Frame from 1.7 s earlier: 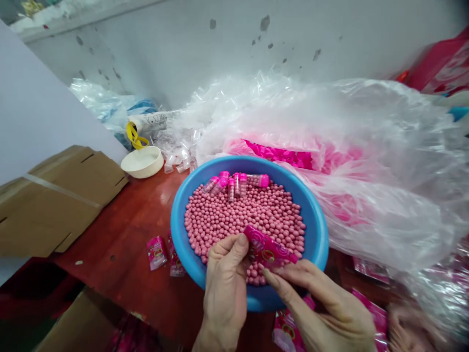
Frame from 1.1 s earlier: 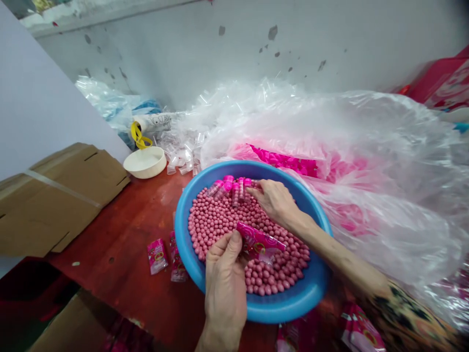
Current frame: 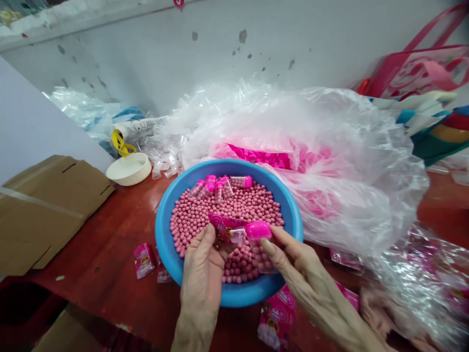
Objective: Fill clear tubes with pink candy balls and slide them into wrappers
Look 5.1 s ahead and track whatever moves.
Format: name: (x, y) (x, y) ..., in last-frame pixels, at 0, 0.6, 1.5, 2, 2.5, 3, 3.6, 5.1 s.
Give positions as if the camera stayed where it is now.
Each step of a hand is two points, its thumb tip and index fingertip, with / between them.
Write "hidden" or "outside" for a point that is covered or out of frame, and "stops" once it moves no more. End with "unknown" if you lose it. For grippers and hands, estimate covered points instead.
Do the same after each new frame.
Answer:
pink printed wrapper sleeve: (228, 230) (238, 232) (235, 238) (237, 238) (244, 239) (248, 238) (252, 230) (253, 227)
clear candy tube with pink cap: (261, 245) (266, 258) (259, 275) (258, 275) (257, 273) (261, 268) (263, 253) (269, 251)
left hand: (215, 221)/(217, 218) (227, 226)/(230, 224) (241, 235)/(233, 226) (247, 239)/(240, 229) (250, 239)/(244, 231) (258, 248)/(252, 232) (259, 246)/(263, 237) (255, 240)/(261, 244)
right hand: (262, 243)/(252, 245) (269, 256)/(255, 241) (259, 267)/(245, 249) (254, 277)/(248, 257) (252, 275)/(251, 258) (258, 274)/(261, 255) (263, 266)/(266, 248) (261, 267)/(266, 253)

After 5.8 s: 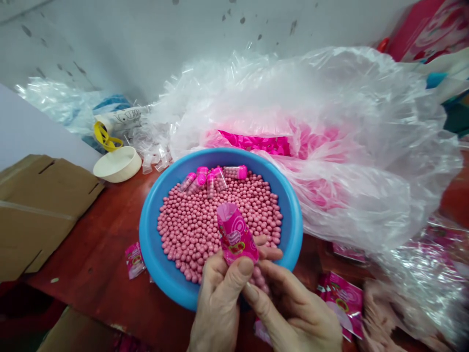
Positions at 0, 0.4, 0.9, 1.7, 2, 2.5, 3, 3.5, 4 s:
pink printed wrapper sleeve: (237, 235) (238, 228) (233, 232) (226, 232) (230, 239) (231, 241) (233, 227) (230, 230) (237, 233)
clear candy tube with pink cap: (251, 271) (251, 264) (248, 264) (245, 267) (248, 274) (248, 277) (248, 265) stops
left hand: (252, 255)/(258, 243) (230, 239)/(244, 234) (232, 243)/(246, 238) (252, 237)/(265, 240) (258, 248)/(270, 246) (261, 258)/(273, 257) (252, 240)/(259, 239) (239, 244)/(249, 240) (243, 247)/(254, 245)
right hand: (243, 287)/(252, 264) (246, 273)/(251, 257) (243, 278)/(249, 260) (236, 279)/(244, 258) (234, 284)/(245, 260) (240, 284)/(252, 254) (241, 289)/(253, 257) (247, 283)/(254, 254) (241, 285)/(254, 260)

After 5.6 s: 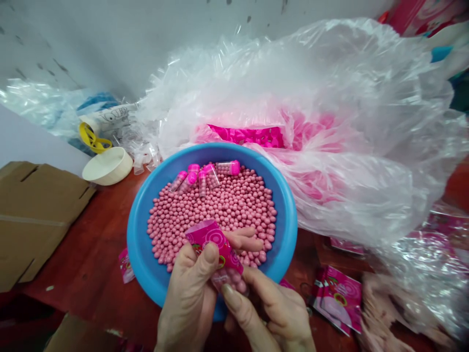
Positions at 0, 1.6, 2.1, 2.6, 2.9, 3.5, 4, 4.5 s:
pink printed wrapper sleeve: (215, 249) (150, 314) (139, 278) (143, 287) (144, 282) stops
clear candy tube with pink cap: (228, 275) (158, 318) (144, 283) (144, 291) (146, 286) stops
pink printed wrapper sleeve: hidden hidden (269, 321) (269, 321) (269, 321) (269, 321) (266, 327) (281, 323)
beige cloth rag: (390, 312) (390, 312) (390, 312) (387, 337) (391, 345) outside (390, 326) (390, 326)
left hand: (219, 238)/(243, 240) (143, 315)/(127, 284) (150, 286)/(138, 262) (150, 284)/(146, 271) outside outside/(345, 342) (245, 310)/(249, 300) (278, 319)/(276, 328)
right hand: (227, 289)/(222, 295) (229, 316)/(221, 311) unknown

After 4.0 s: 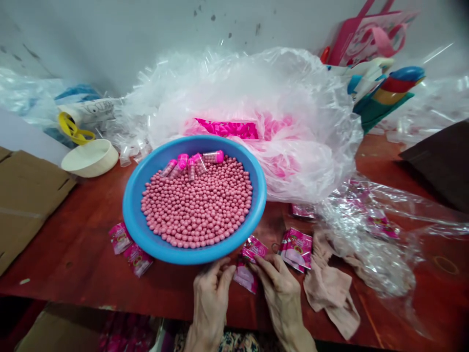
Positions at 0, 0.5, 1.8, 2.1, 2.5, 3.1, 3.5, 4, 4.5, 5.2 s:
pink printed wrapper sleeve: (246, 275) (256, 267) (270, 269) (232, 235) (194, 211) (178, 201) (177, 200) (172, 199) (170, 195) (179, 189)
clear candy tube with pink cap: (214, 157) (214, 157) (214, 157) (214, 157) (214, 157) (218, 177) (226, 193) (208, 209) (199, 215) (206, 214)
left hand: (230, 265)/(233, 259) (255, 262)/(253, 269) (267, 256)/(273, 262) (233, 229)/(229, 226) (188, 201)/(186, 199) (173, 198)/(165, 191) (168, 196)/(164, 189) (166, 197)/(166, 189) (164, 191)/(174, 191) (189, 194)/(194, 192)
right hand: (260, 264)/(253, 259) (263, 269)/(261, 269) (271, 281)/(271, 263) (241, 244)/(236, 255) (211, 199)/(217, 222) (221, 172)/(215, 175) (228, 196)/(223, 183) (202, 213)/(206, 196) (193, 223)/(195, 204) (203, 224)/(203, 197)

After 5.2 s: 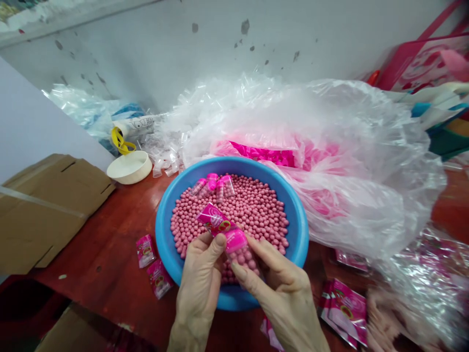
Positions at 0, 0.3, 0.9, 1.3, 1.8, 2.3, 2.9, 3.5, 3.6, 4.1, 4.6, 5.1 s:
pink printed wrapper sleeve: (216, 221) (222, 225) (222, 223) (218, 226) (227, 229) (217, 224) (220, 223) stops
clear candy tube with pink cap: (240, 252) (240, 254) (238, 254) (233, 256) (239, 259) (235, 251) (236, 252) (234, 249) (234, 251) (231, 249) stops
left hand: (227, 230)/(229, 225) (236, 237)/(234, 230) (231, 232)/(234, 236) (226, 231)/(229, 229) (236, 237)/(243, 237) (225, 230)/(240, 230) (226, 232)/(236, 226) (224, 230)/(240, 226) (225, 231)/(240, 227) (217, 227)/(237, 225) (217, 229)/(232, 225) (224, 232)/(233, 235)
right hand: (238, 265)/(240, 234) (234, 262)/(240, 230) (234, 260)/(241, 229) (230, 265)/(238, 235) (226, 269)/(232, 247) (235, 266)/(233, 242) (236, 269)/(243, 231) (233, 264)/(241, 233) (234, 264)/(241, 234) (231, 258)/(234, 236) (237, 254)/(237, 237) (237, 251)/(240, 231)

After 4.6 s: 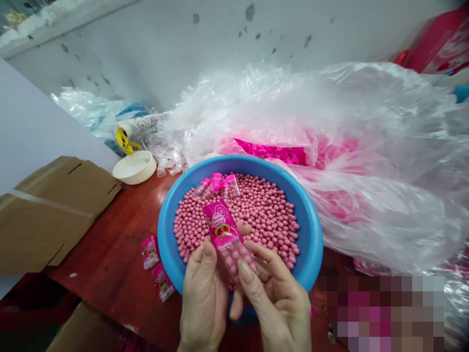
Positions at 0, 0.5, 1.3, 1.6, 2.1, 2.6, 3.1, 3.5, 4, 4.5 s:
pink printed wrapper sleeve: (222, 225) (223, 225) (233, 220) (232, 220) (232, 225) (218, 227) (229, 233) (220, 234) (236, 240) (232, 249)
clear candy tube with pink cap: (236, 256) (237, 256) (244, 250) (243, 250) (243, 254) (236, 256) (242, 254) (236, 260) (243, 264) (239, 275)
left hand: (219, 236)/(236, 231) (226, 240)/(236, 243) (227, 247)/(225, 237) (224, 246)/(224, 239) (232, 249)/(234, 265) (227, 239)/(224, 244) (235, 247)/(239, 252) (225, 237)/(226, 233) (241, 247)/(252, 243) (237, 260)/(249, 253)
right hand: (240, 265)/(241, 245) (241, 262)/(245, 238) (246, 260)/(249, 240) (245, 261)/(247, 239) (247, 263)/(254, 241) (236, 264)/(238, 242) (245, 261)/(248, 235) (233, 274)/(237, 240) (236, 269)/(232, 242) (234, 278)/(225, 254)

